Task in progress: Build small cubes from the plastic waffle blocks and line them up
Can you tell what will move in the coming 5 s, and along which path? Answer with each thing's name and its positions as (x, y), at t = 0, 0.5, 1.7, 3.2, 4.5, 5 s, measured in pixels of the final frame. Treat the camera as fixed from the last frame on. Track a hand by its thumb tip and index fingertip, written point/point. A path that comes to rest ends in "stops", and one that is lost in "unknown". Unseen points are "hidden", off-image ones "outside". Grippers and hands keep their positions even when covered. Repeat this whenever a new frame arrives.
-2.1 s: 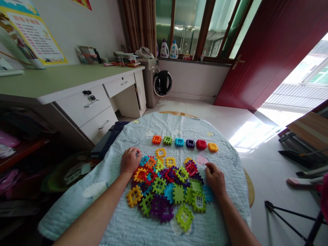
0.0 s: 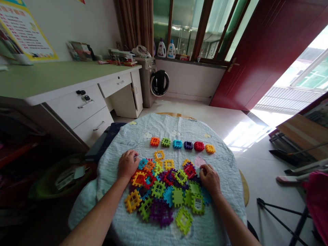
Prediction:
yellow waffle block: (187, 163) (187, 163) (187, 163) (187, 163) (184, 165) (193, 154)
right hand: (202, 171)/(200, 170) (201, 171)/(200, 170) (201, 171)/(200, 170) (202, 170)/(200, 169) (186, 164)/(186, 165) (194, 156)/(192, 154)

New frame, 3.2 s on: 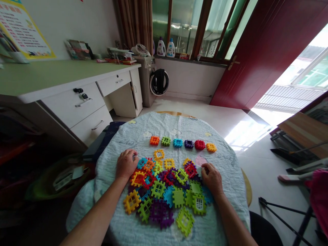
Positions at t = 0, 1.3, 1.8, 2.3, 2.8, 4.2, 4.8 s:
yellow waffle block: (187, 162) (184, 164) (194, 152) (192, 157) (191, 161) (202, 154) (210, 146)
yellow waffle block: (169, 164) (169, 164) (169, 164) (169, 164) (168, 163) (202, 153) (210, 145)
right hand: (203, 169)/(201, 168) (187, 163)/(187, 164) (195, 154)/(192, 153) (177, 162)/(176, 159) (167, 167)/(168, 161) (202, 158)/(200, 151) (212, 150)/(209, 142)

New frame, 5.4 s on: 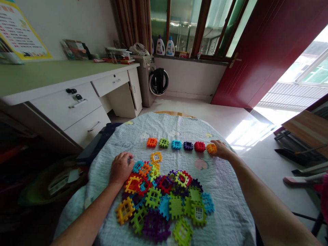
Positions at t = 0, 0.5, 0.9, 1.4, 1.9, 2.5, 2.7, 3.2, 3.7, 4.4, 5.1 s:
lime green waffle block: (183, 178) (183, 178) (183, 178) (183, 178) (183, 178) (183, 178) (183, 178) (178, 178) (174, 184) stops
left hand: (131, 160)/(132, 159) (131, 160)/(133, 159) (132, 160)/(133, 159) (145, 174)/(146, 167) (150, 173)/(152, 166) (165, 182)/(169, 174) (184, 192)/(187, 176) (174, 179)/(179, 179) (159, 190)/(165, 183) (135, 183)/(141, 174) (152, 198)/(158, 184)
right hand: (213, 154)/(210, 142) (199, 175)/(199, 167) (200, 174)/(200, 170) (204, 173)/(202, 171) (205, 174)/(202, 171) (205, 173)/(203, 171) (205, 173)/(202, 172) (204, 173)/(202, 172) (201, 173)/(199, 171) (186, 177)/(182, 171) (176, 187)/(173, 171)

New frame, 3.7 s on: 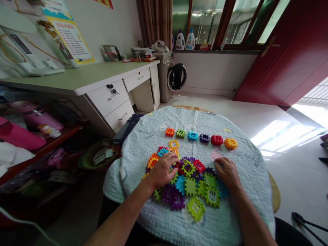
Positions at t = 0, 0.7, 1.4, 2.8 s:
lime green waffle block: (188, 167) (188, 167) (192, 166) (203, 159)
left hand: (177, 169)/(181, 164) (157, 161)/(161, 155) (170, 175)/(175, 165) (193, 174)/(195, 168)
right hand: (216, 164)/(214, 162) (201, 164)/(197, 159) (190, 171)/(188, 157) (203, 164)/(202, 154)

